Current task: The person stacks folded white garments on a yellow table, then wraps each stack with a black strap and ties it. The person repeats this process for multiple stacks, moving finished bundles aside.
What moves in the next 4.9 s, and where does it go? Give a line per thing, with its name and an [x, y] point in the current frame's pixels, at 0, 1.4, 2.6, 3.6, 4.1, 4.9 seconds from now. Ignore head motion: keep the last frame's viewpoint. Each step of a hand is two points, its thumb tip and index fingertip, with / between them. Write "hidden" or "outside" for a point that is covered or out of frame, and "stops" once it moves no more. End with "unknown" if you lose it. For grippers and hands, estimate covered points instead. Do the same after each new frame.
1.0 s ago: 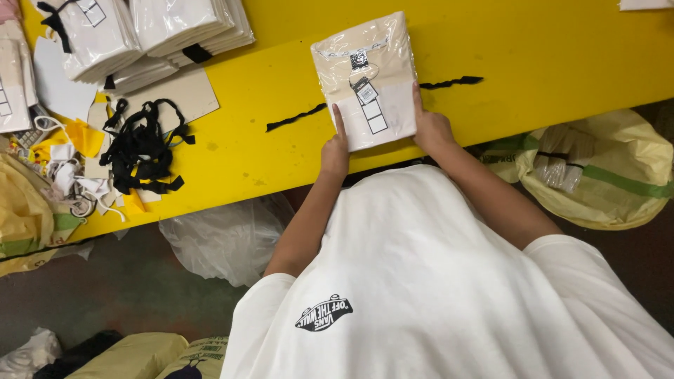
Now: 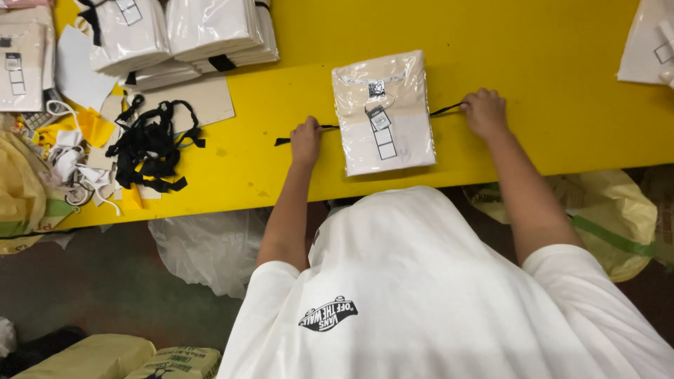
black fabric strap: [440, 111] [387, 103] [381, 122] [390, 128] [384, 125] [388, 111]
left hand: [320, 126]/[316, 128] [379, 119]/[381, 109] [355, 107]/[371, 108] [380, 133]/[375, 131] [381, 128]/[381, 122] [386, 108]/[384, 115]
right hand: [462, 105]/[464, 103] [389, 103]/[383, 111] [393, 114]/[399, 111] [408, 139]/[404, 140] [375, 126]/[377, 124] [387, 117]/[388, 114]

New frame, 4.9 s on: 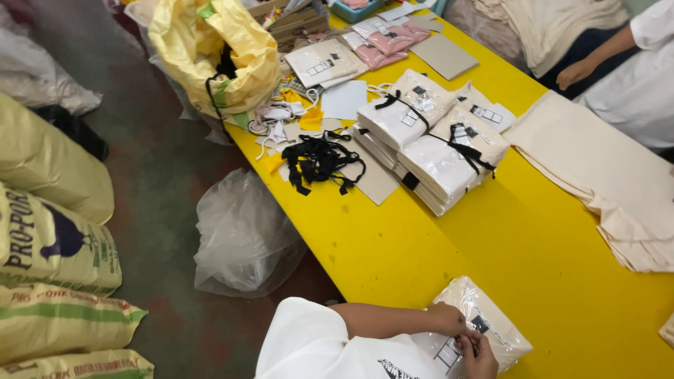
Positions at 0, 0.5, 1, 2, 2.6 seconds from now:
black fabric strap: [471, 335] [485, 340] [476, 350] [487, 363] [492, 355]
left hand: [471, 331]/[462, 332] [493, 349]/[505, 347] [455, 339]/[465, 339] [471, 351]/[476, 348] [470, 346]/[473, 344]
right hand: [464, 336]/[466, 335] [464, 332]/[464, 331] [466, 343]/[465, 341] [479, 350]/[479, 352] [486, 350]/[480, 347]

